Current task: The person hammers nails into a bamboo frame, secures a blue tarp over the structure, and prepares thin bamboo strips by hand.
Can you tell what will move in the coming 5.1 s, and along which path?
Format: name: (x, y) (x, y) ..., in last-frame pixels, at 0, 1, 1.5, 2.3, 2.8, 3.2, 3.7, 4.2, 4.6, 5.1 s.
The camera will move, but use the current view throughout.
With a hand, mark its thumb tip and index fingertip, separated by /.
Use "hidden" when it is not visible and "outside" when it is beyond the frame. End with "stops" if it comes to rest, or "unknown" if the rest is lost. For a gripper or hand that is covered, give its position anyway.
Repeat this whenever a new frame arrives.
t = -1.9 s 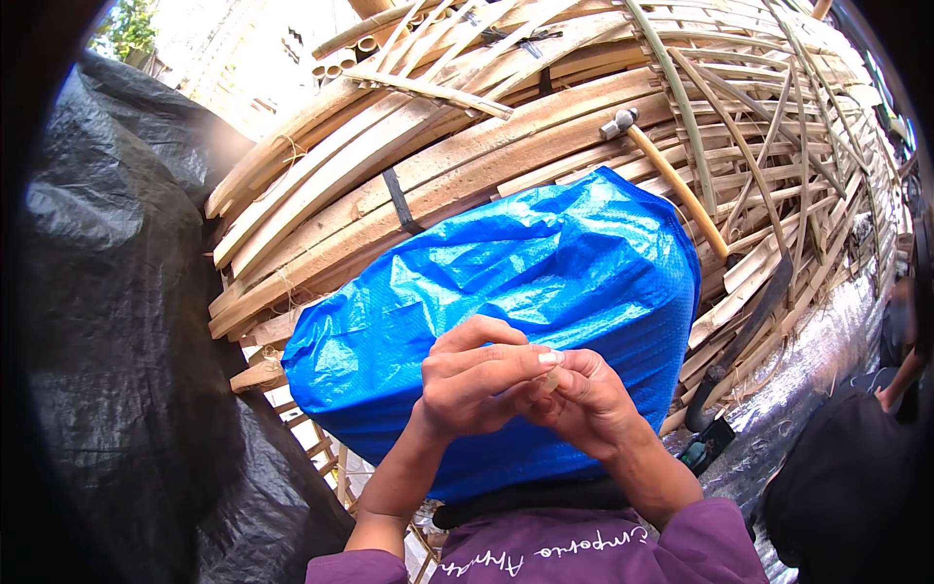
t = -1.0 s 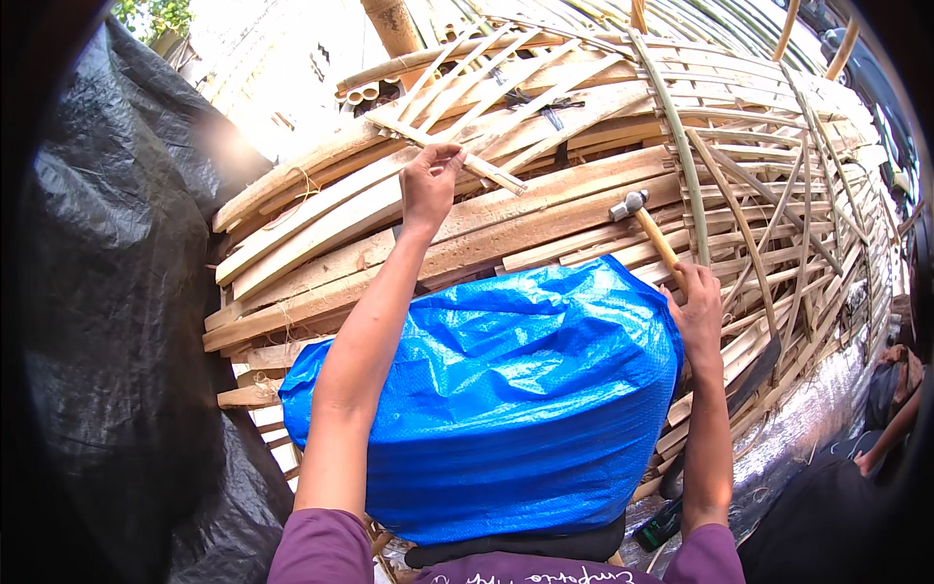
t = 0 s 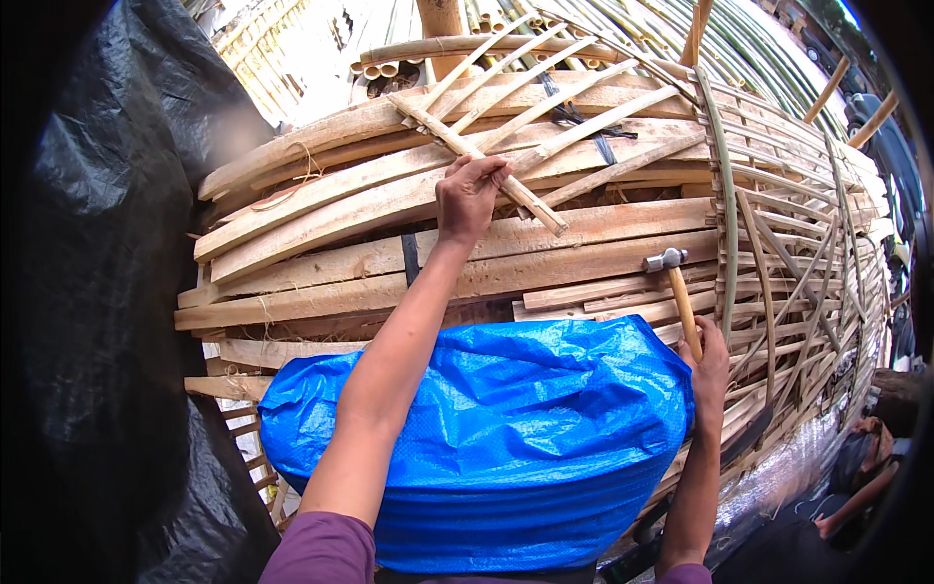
hammer with wooden handle: (683, 301) (606, 179) (568, 164) (564, 168) (564, 170) (573, 161) (583, 152) (555, 180) (562, 177) (589, 141)
left hand: (512, 170)/(506, 163) (506, 169)/(486, 138) (510, 170)/(489, 143) (509, 172)/(495, 151) (509, 171)/(494, 149) (509, 172)/(491, 146) (509, 171)/(490, 145) (508, 171)/(487, 143) stops
right hand: (686, 343)/(696, 319) (626, 237)/(639, 208) (594, 214)/(599, 181) (589, 214)/(591, 182) (587, 215)/(589, 184) (592, 210)/(598, 179) (594, 205)/(601, 173) (581, 222)/(582, 196) (582, 221)/(585, 192) (595, 199)/(605, 169)

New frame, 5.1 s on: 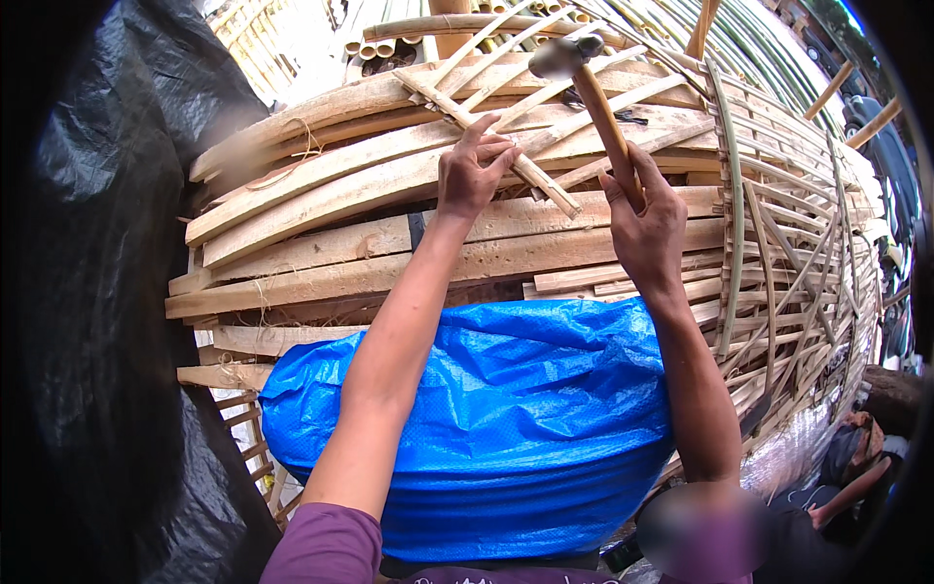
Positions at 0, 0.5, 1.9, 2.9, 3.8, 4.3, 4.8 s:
hammer with wooden handle: (604, 123) (597, 131) (594, 131) (578, 169) (582, 141) (567, 150) (568, 149)
left hand: (518, 150)/(496, 115) (518, 151)/(503, 122) (517, 153)/(499, 121) (529, 189)/(459, 106) (476, 183)/(478, 114) stops
right hand: (609, 181)/(619, 151) (606, 188)/(614, 162) (609, 184)/(615, 156) (596, 221)/(600, 195) (599, 203)/(606, 186) (593, 207)/(596, 181) (596, 204)/(602, 179)

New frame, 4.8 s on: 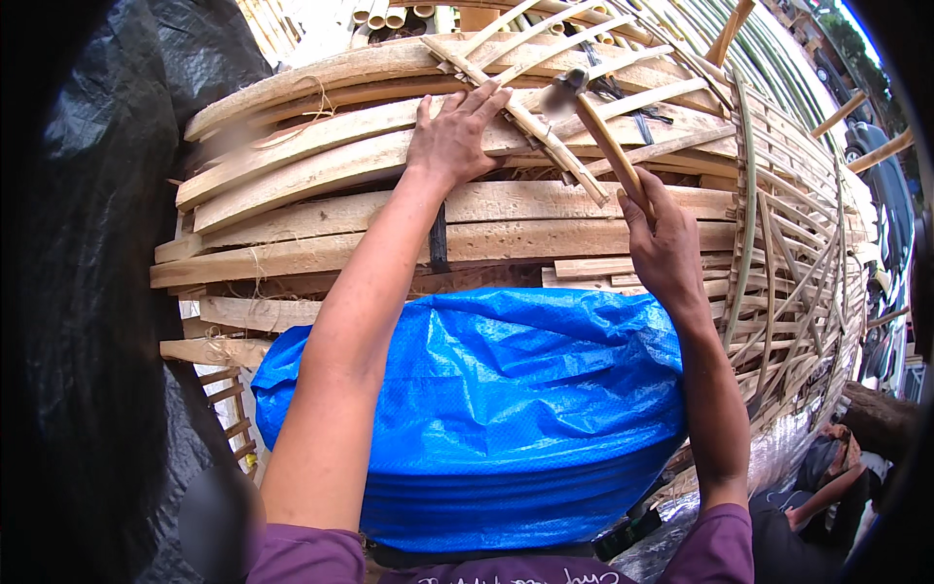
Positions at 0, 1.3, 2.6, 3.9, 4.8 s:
hammer with wooden handle: (604, 139) (623, 137) (593, 172) (749, 59) (605, 160)
right hand: (627, 197)/(635, 172) (635, 193)/(641, 175) (616, 225)/(620, 202) (740, 93)/(721, 81) (626, 214)/(638, 214)

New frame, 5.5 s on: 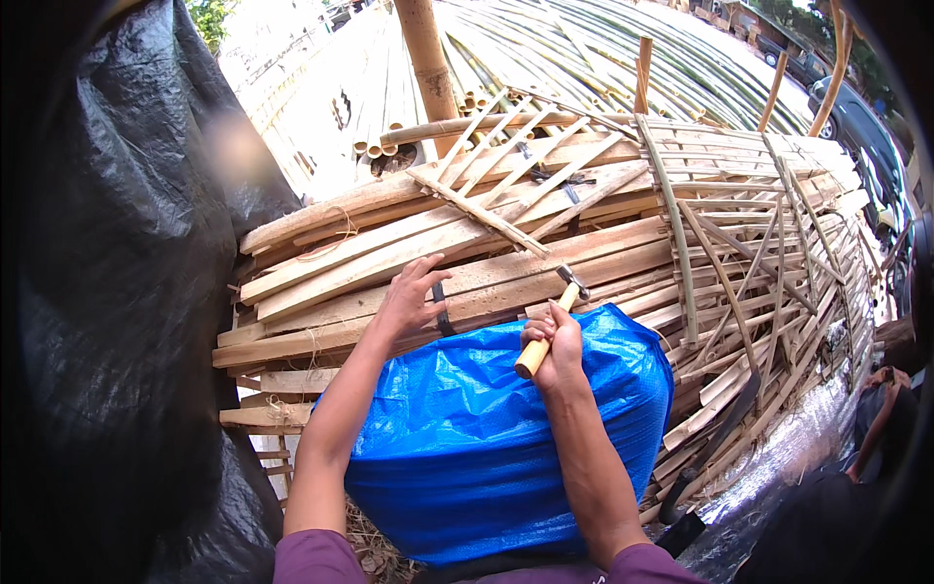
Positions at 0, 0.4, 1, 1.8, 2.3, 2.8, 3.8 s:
hammer with wooden handle: (556, 314) (554, 313) (559, 306) (528, 307) (519, 312) (527, 279) (554, 311)
left hand: (445, 308)/(445, 272) (482, 277)/(471, 264) (507, 226)/(507, 235) (436, 278)/(444, 278) (405, 300)/(408, 297) (417, 303)/(420, 301) (506, 230)/(503, 248)
right hand: (555, 298)/(551, 310) (554, 299)/(543, 311) (551, 299)/(544, 310) (523, 298)/(516, 308) (513, 301)/(507, 315) (513, 277)/(508, 292) (535, 297)/(534, 310)

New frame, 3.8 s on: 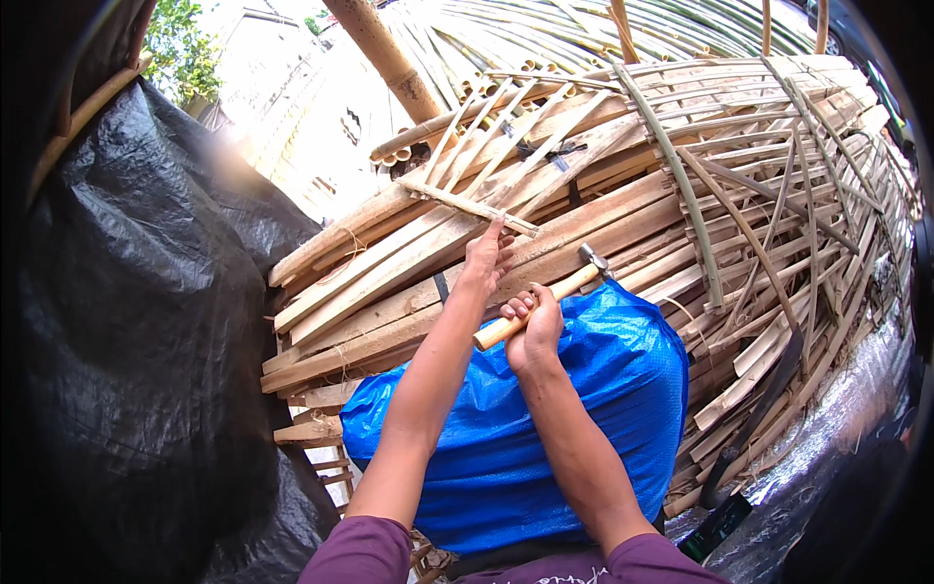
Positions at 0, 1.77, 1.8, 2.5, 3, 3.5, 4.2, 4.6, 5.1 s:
hammer with wooden handle: (558, 292) (557, 287) (559, 286) (558, 286) (558, 286) (558, 288) (547, 282) (541, 271) (543, 270)
small slatted bamboo frame: (515, 142) (499, 115) (502, 113) (484, 99) (454, 112) (421, 59) (387, 98) (406, 96) (338, 98)
left hand: (502, 215)/(506, 233) (475, 162)/(479, 163) (475, 158)/(478, 158) (456, 111)/(458, 106) (399, 149)/(405, 145) (383, 160)/(365, 132) (291, 292)/(284, 266) (273, 269)/(271, 241) (169, 266)/(167, 236)
right hand: (535, 281)/(536, 295) (533, 280)/(537, 291) (533, 280)/(537, 291) (532, 280)/(534, 291) (534, 277)/(538, 290) (534, 278)/(539, 294) (526, 275)/(534, 292) (512, 276)/(519, 282) (513, 276)/(522, 279)

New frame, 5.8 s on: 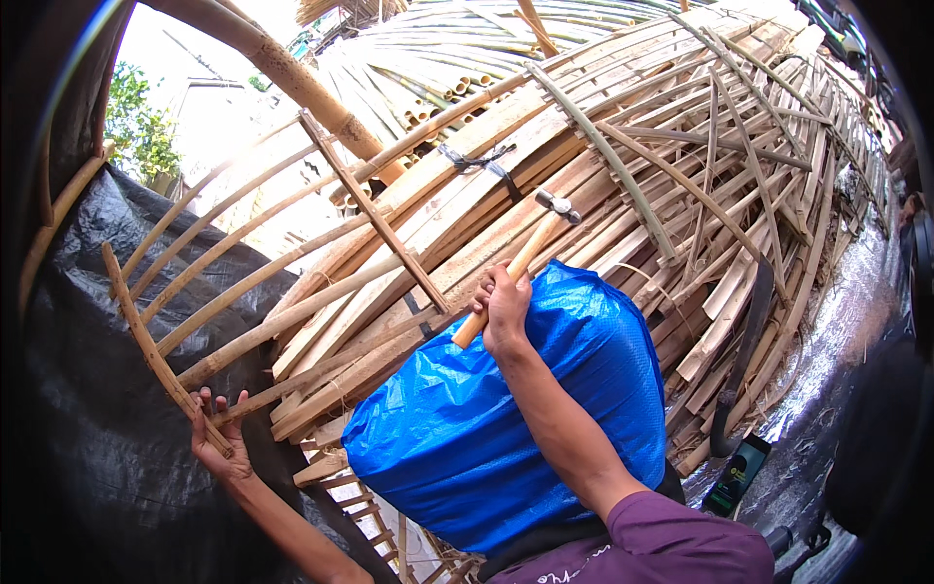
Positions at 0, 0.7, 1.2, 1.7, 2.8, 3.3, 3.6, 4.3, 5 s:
hammer with wooden handle: (522, 258) (513, 257) (514, 255) (500, 262) (510, 263) (504, 266) (500, 268) (522, 248) (512, 253)
small slatted bamboo frame: (263, 263) (271, 305) (291, 254) (344, 267) (350, 252) (354, 251) (353, 253) (294, 310) (294, 310)
left hand: (196, 413)/(195, 395) (185, 428)/(187, 411) (191, 412)/(183, 381) (278, 381)/(285, 369) (303, 355)/(305, 347) (305, 354)/(314, 351) (299, 362)/(315, 360) (322, 517)/(256, 505) (329, 573)/(270, 548)
right hand: (491, 265)/(501, 264) (479, 270)/(490, 270) (480, 272)/(489, 269) (470, 278)/(479, 276) (481, 274)/(491, 272) (477, 278)/(487, 275) (471, 281)/(484, 277) (500, 266)/(518, 259) (499, 280)/(521, 259)

